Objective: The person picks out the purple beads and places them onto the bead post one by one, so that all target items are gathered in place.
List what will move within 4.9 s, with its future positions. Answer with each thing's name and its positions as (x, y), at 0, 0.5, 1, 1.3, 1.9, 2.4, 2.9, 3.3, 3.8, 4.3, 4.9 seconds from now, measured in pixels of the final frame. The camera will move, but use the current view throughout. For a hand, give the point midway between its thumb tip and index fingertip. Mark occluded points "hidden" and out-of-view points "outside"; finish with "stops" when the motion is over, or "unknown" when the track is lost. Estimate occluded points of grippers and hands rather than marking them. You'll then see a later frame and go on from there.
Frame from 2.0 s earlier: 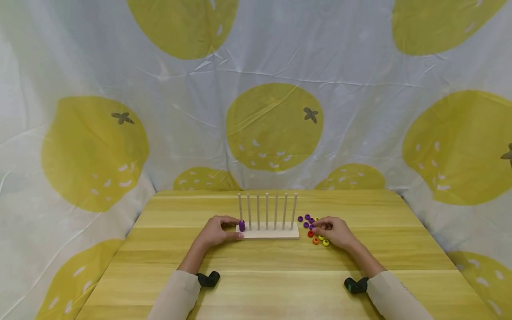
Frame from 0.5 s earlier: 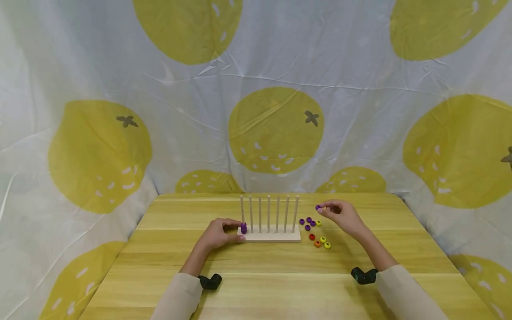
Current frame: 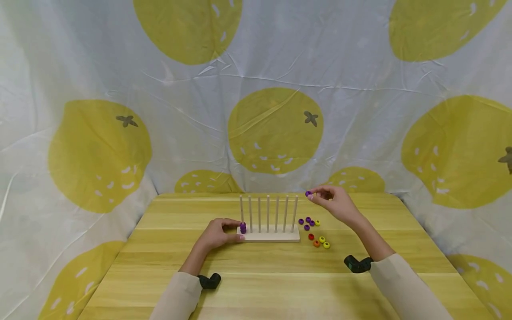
purple bead: (308, 194) (291, 188) (275, 188) (267, 189) (251, 189) (244, 189) (241, 194) (240, 195) (243, 222) stops
right hand: (304, 197) (287, 191) (271, 191) (263, 191) (246, 191) (239, 192) (235, 197) (235, 198) (237, 196) (259, 190) (289, 191)

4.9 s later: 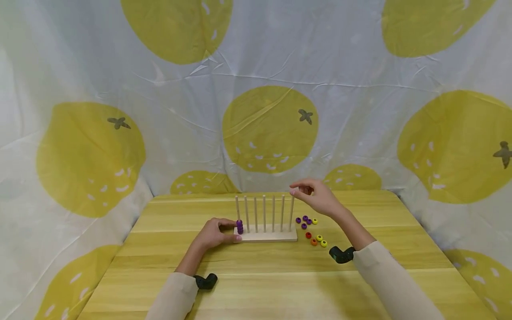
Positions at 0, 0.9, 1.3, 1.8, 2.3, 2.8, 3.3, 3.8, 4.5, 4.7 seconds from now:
purple bead: (309, 221) (309, 221) (309, 221) (309, 221) (308, 221) (308, 221) (309, 219) (310, 208) (300, 189) (296, 185)
right hand: (285, 191) (309, 209) (308, 215) (307, 218) (305, 221) (304, 223) (305, 222) (307, 211) (298, 192) (293, 188)

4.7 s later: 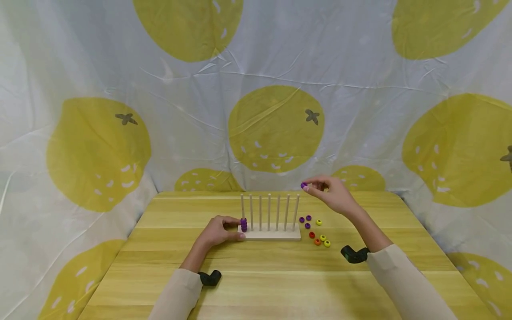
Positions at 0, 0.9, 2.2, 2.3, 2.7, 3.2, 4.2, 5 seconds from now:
purple bead: (303, 185) (277, 183) (243, 191) (244, 193) (243, 193) (240, 194) (243, 217) (243, 217)
right hand: (299, 188) (272, 185) (237, 194) (237, 195) (235, 196) (234, 197) (257, 187) (289, 187)

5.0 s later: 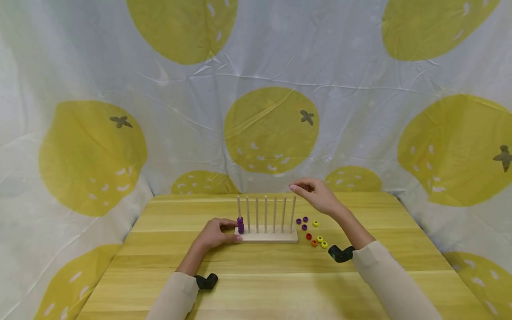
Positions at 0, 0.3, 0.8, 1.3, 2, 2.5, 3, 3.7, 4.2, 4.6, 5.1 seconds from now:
purple bead: (304, 228) (304, 228) (304, 228) (304, 228) (304, 228) (304, 227) (304, 226) (308, 222) (311, 200) (307, 191) (291, 183)
right hand: (285, 189) (294, 196) (302, 211) (304, 221) (302, 226) (299, 227) (300, 228) (304, 224) (306, 203) (303, 194) (287, 186)

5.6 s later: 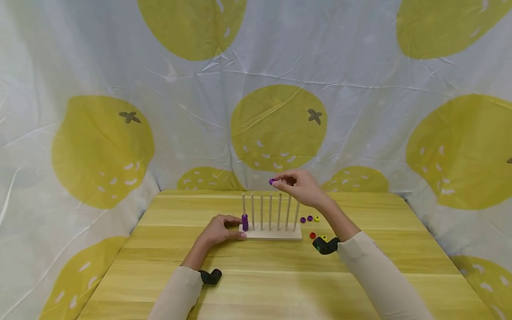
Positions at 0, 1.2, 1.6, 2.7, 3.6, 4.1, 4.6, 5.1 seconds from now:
purple bead: (272, 181) (244, 191) (243, 193) (245, 213) stops
right hand: (268, 184) (238, 193) (237, 196) (245, 189) (287, 187) (303, 197) (308, 205) (309, 210)

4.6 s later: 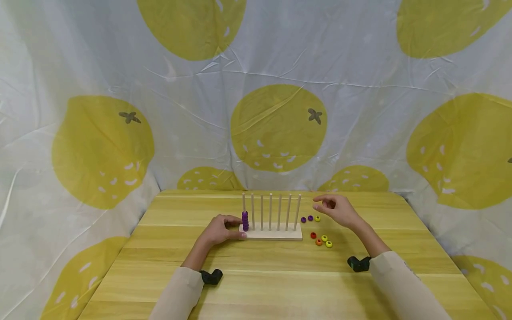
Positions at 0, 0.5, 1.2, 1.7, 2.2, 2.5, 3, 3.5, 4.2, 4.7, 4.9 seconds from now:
purple bead: (310, 218) (310, 218) (310, 218) (310, 218) (310, 217) (310, 217) (314, 212) (317, 205) (310, 190) (299, 184) (294, 183)
right hand: (309, 205) (309, 210) (310, 215) (308, 217) (305, 219) (306, 219) (310, 215) (312, 207) (307, 192) (295, 187) (290, 186)

